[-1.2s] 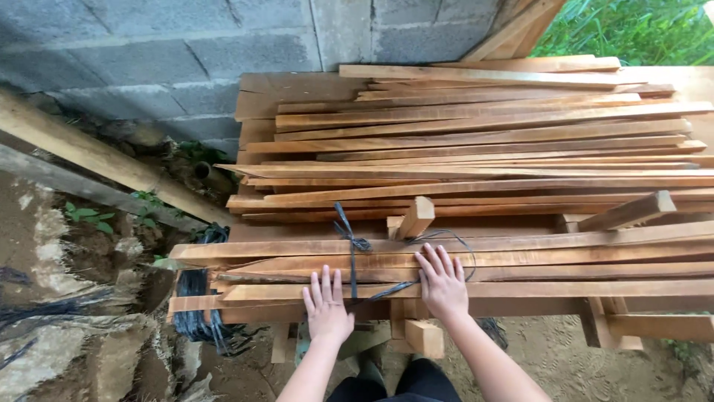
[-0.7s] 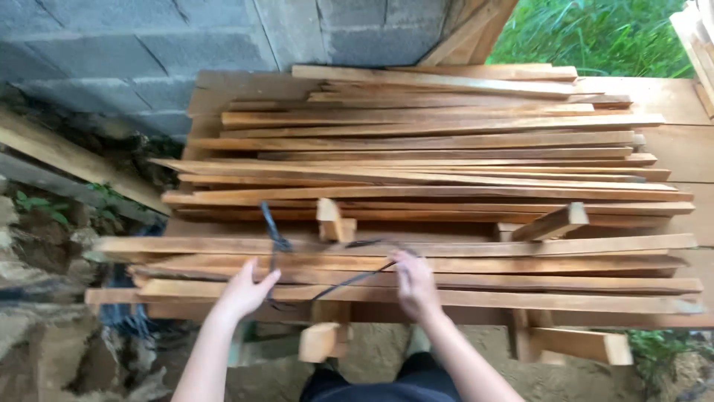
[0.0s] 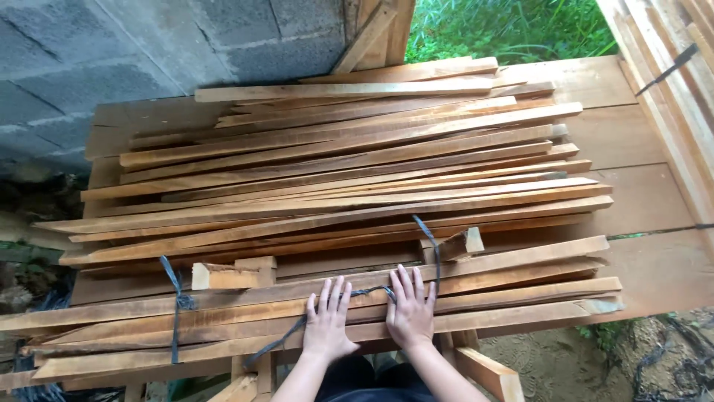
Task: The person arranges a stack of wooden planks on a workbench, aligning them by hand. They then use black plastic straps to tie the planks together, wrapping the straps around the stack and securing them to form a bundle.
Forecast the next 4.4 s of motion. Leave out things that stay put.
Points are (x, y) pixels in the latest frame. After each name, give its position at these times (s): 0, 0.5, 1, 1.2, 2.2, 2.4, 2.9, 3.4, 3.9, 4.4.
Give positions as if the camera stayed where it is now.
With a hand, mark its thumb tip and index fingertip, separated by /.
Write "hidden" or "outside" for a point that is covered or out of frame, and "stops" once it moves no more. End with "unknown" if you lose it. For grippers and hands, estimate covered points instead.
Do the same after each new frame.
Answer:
black plastic strap: (379, 289) (379, 289) (410, 298) (415, 319) (404, 306) (411, 300) (444, 291) (444, 297) (442, 294) (447, 289)
left hand: (356, 344)/(344, 284) (360, 343)/(346, 285) (378, 328)/(349, 278) (379, 292)/(361, 266) (405, 275)/(375, 287) (413, 272)/(392, 280) (438, 266)/(401, 283) (437, 268)/(411, 273) (377, 343)/(383, 275) (389, 338)/(388, 288)
right hand: (389, 299)/(393, 271) (391, 297)/(394, 273) (416, 305)/(406, 290) (419, 331)/(408, 346) (406, 324)/(399, 323) (407, 317)/(401, 315) (458, 312)/(433, 305) (460, 310)/(435, 309) (467, 312)/(437, 308) (472, 313)/(443, 307)

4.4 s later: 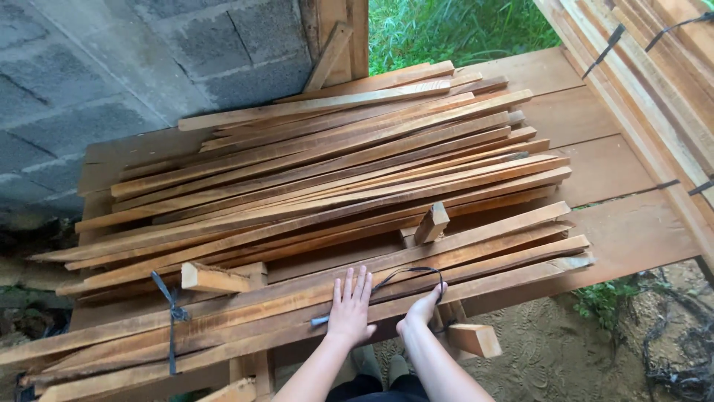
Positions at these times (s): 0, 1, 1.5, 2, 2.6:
black plastic strap: (424, 269) (388, 279) (367, 287) (410, 301) hidden
left hand: (377, 325)/(366, 274) (373, 306)/(372, 304) (371, 311)/(375, 325) (384, 327)/(383, 320) (363, 281)/(357, 270)
right hand: (448, 287)/(424, 289) (386, 326)/(390, 329) (388, 318)/(371, 303) (421, 299)/(413, 301) (388, 326)/(387, 325)

